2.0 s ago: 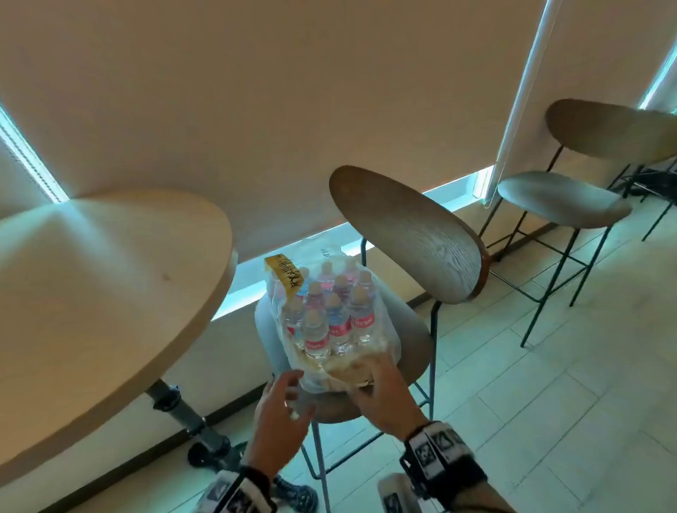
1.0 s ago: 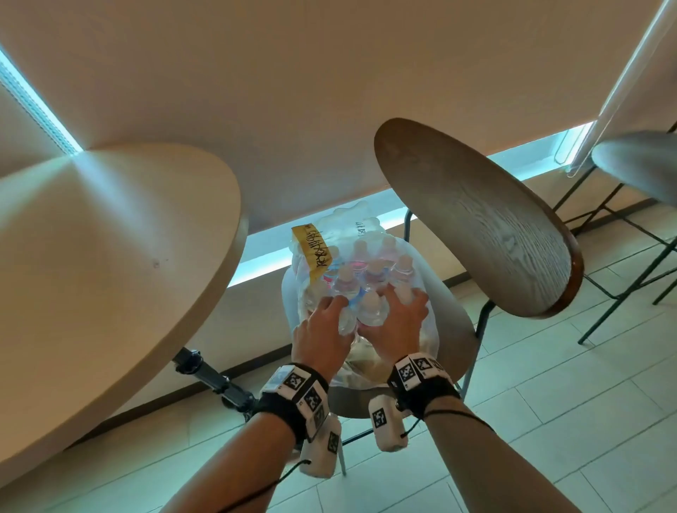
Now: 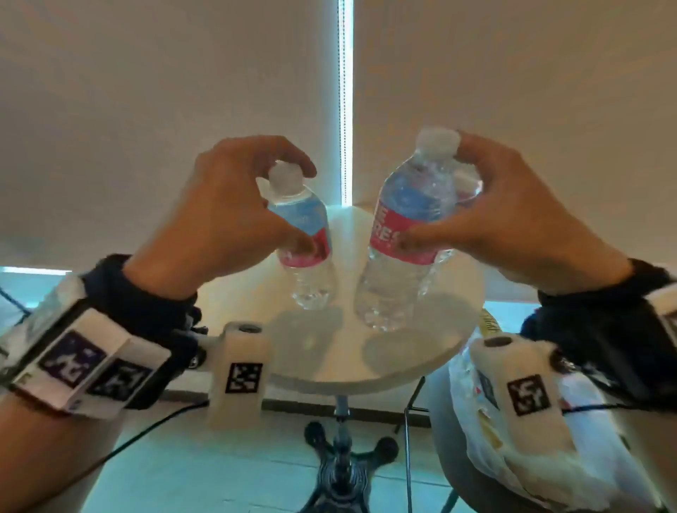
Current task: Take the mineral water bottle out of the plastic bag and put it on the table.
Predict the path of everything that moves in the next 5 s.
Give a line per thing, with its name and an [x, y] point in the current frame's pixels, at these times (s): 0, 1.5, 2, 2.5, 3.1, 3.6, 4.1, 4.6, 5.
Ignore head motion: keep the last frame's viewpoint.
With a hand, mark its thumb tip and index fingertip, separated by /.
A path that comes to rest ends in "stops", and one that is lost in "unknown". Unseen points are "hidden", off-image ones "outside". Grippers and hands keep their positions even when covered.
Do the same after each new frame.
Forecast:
water bottle with blue-over-pink label: [301, 235] [224, 220] stops
water bottle with blue-over-pink label: [407, 231] [242, 222] stops
water bottle with pink and blue label: [457, 196] [270, 201] stops
water bottle with pink and blue label: hidden hidden hidden [525, 383] [585, 397] [385, 263] [288, 272] [284, 266] [323, 319]
water bottle with pink and blue label: hidden hidden hidden [594, 401] outside [536, 209] [322, 242] [327, 238] [374, 234]
right hand: [391, 247]/[404, 164] [422, 352]/[435, 338] [558, 445]/[571, 433] [562, 412]/[584, 386] [635, 401]/[653, 351] [457, 235]/[466, 151] [293, 249]/[289, 184] [304, 261]/[297, 173] [511, 276]/[514, 244]

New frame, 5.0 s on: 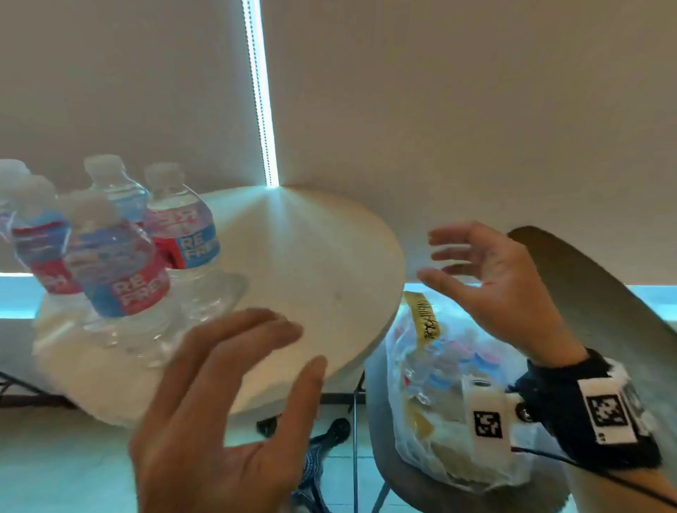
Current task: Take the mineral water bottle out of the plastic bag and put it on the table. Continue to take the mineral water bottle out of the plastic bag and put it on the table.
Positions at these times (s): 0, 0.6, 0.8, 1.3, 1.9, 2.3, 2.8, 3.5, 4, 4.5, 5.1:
water bottle with pink and blue label: hidden [433, 361] [435, 360] [459, 395] [425, 283] [250, 292] [216, 286] [230, 245] stops
water bottle with pink-over-blue label: hidden [460, 366] [456, 369] [499, 392] [476, 177] [286, 235] [255, 239] [254, 176] stops
water bottle with pink-over-blue label: hidden hidden hidden [477, 359] hidden hidden hidden hidden [474, 348] [469, 360] [482, 376]
water bottle with pink and blue label: hidden hidden hidden [504, 359] hidden hidden hidden hidden [492, 352] [498, 362] [511, 391]
left hand: [334, 377]/[319, 341] [436, 409]/[435, 366] [424, 386]/[432, 352] [444, 434]/[455, 402] [376, 311]/[383, 195] [259, 280]/[261, 220] [238, 284]/[233, 218] [511, 402]/[510, 373] [484, 366]/[469, 339] [490, 363]/[472, 339] [506, 393]/[499, 360]
right hand: [419, 275]/[426, 236] [441, 389]/[455, 346] [429, 383]/[445, 348] [470, 406]/[493, 374] [423, 207]/[457, 91] [266, 244]/[266, 170] [228, 249]/[232, 183] [487, 376]/[493, 364] [483, 364]/[495, 349] [485, 357]/[504, 354] [497, 398]/[506, 371]

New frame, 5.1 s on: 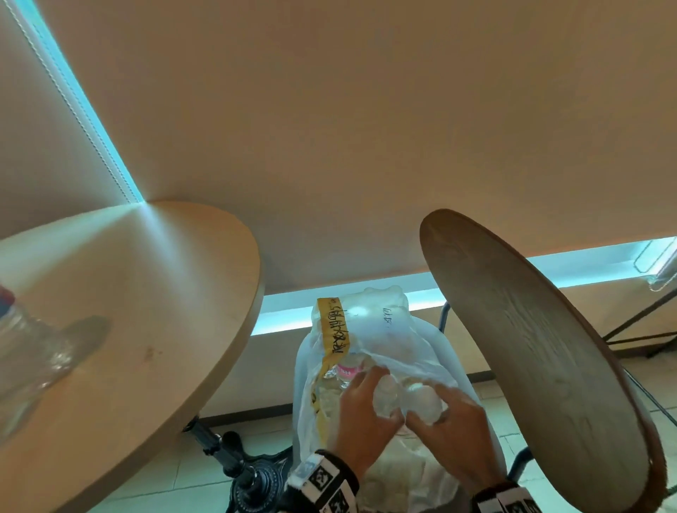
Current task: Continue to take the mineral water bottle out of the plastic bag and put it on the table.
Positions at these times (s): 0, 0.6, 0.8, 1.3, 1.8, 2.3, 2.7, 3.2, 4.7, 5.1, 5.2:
water bottle with pink-over-blue label: [385, 395] outside outside [7, 337] [17, 333] stops
water bottle with pink and blue label: [423, 403] [192, 232] [87, 255] [86, 272] [94, 267] stops
water bottle with blue-over-pink label: [344, 376] [344, 376] [344, 376] [344, 376] [344, 376] [344, 376] [348, 361] [352, 350] hidden hidden hidden
left hand: [407, 414]/[396, 377] [39, 421]/outside outside [7, 334]/outside outside [355, 421]/[368, 405] [336, 381]/[339, 373] [335, 365]/[323, 359] unknown
right hand: [401, 419]/[413, 383] [141, 190]/[160, 161] [24, 213]/[33, 203] [2, 240]/[39, 204] [67, 217]/[117, 193] [353, 405]/[359, 408] [337, 372]/[351, 367] [339, 358]/[349, 335] unknown

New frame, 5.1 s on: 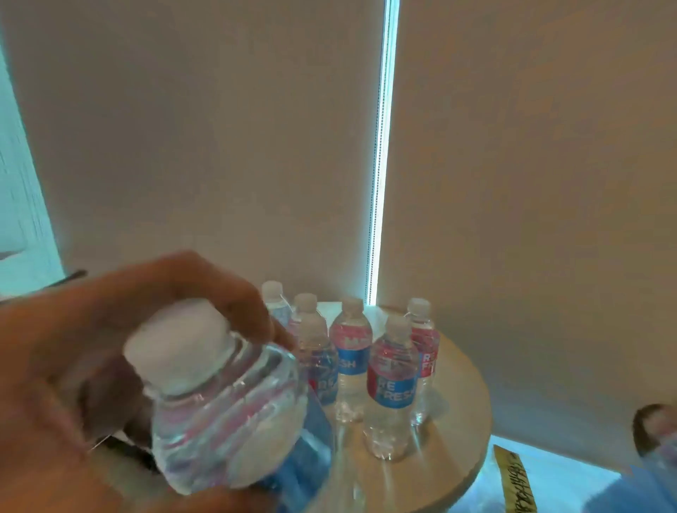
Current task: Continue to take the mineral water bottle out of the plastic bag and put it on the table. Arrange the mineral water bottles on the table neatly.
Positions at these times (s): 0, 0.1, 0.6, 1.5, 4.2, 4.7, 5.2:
water bottle with pink-over-blue label: [351, 358] [351, 358] [351, 358] hidden [368, 278] [374, 267] [374, 279]
water bottle with pink and blue label: [421, 354] [421, 354] [421, 354] hidden [428, 288] [410, 274] [402, 283]

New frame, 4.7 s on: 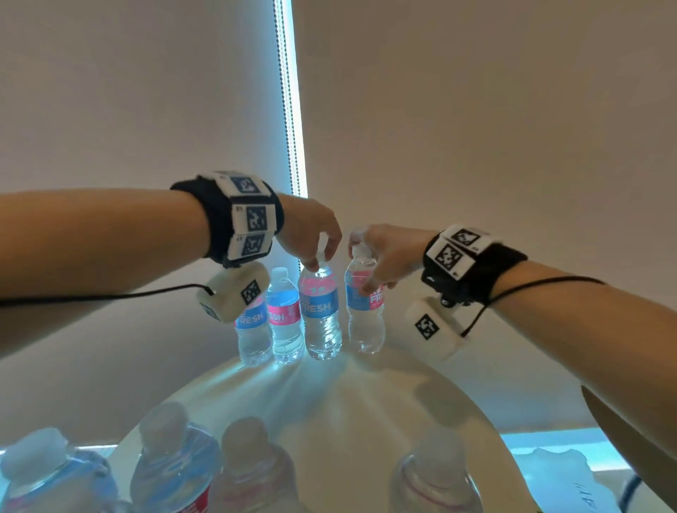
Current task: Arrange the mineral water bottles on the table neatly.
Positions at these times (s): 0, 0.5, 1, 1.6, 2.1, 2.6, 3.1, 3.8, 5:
water bottle with blue-over-pink label: [55, 478] [55, 478] [55, 478] [55, 478] [55, 478] [68, 470] [223, 345] [238, 338] [238, 338]
water bottle with pink and blue label: [175, 460] [175, 460] [175, 460] [175, 460] [175, 460] [185, 452] [268, 331] [271, 335] [272, 335]
water bottle with pink and blue label: [252, 471] [252, 471] [252, 471] [252, 471] [252, 471] [252, 471] [252, 471] [252, 471] [258, 489]
water bottle with pink-over-blue label: [320, 303] [318, 312] [319, 311] [316, 318] [316, 318] [316, 318] [316, 318] [316, 318] hidden
water bottle with pink and blue label: [365, 297] [352, 304] [351, 306] [314, 313] stops
left hand: [322, 267]/[331, 256] [322, 281]/[331, 273] [317, 282]/[329, 274] [273, 257]/[303, 236] [2, 490]/[88, 391] [74, 419]/[95, 393] [229, 302]/[241, 293] [242, 300]/[250, 291] outside/[96, 500]
right hand: [362, 291]/[355, 260] [347, 299]/[342, 271] [348, 306]/[344, 274] [332, 269]/[333, 232] [174, 431]/[108, 404] [191, 415]/[154, 412] [265, 301]/[256, 290] [267, 300]/[260, 294] [248, 462]/[215, 449]

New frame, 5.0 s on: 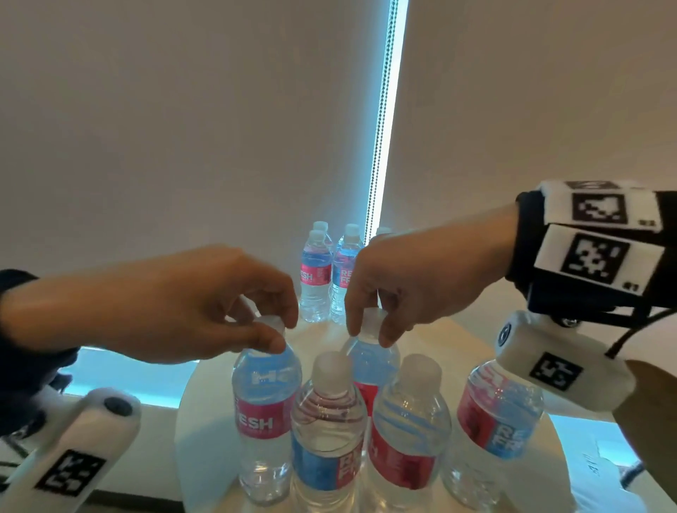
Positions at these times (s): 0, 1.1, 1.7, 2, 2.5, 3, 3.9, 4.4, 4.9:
water bottle with blue-over-pink label: [266, 410] [383, 278] [383, 280] stops
water bottle with pink and blue label: [328, 439] [328, 439] [328, 439] [328, 439] [328, 439] [329, 449] [307, 282] [306, 291] [306, 289]
water bottle with pink and blue label: [370, 365] [414, 283] stops
water bottle with pink and blue label: [407, 439] [407, 439] [407, 439] [407, 439] [407, 439] [397, 468] [342, 281] [337, 289] [337, 288]
left hand: [292, 344]/[298, 331] [399, 237]/[402, 239] [397, 242]/[401, 244] [397, 242]/[398, 226] [345, 240]/[361, 240] [359, 411]/[364, 371] [322, 250]/[324, 235] [321, 258]/[320, 248] [321, 248]/[311, 231]
right hand: [372, 342]/[342, 332] [417, 252]/[406, 245] [415, 254]/[405, 244] [420, 244]/[409, 224] [433, 228]/[409, 216] [386, 434]/[363, 378] [337, 257]/[341, 245] [332, 267]/[335, 258] [335, 257]/[336, 237]

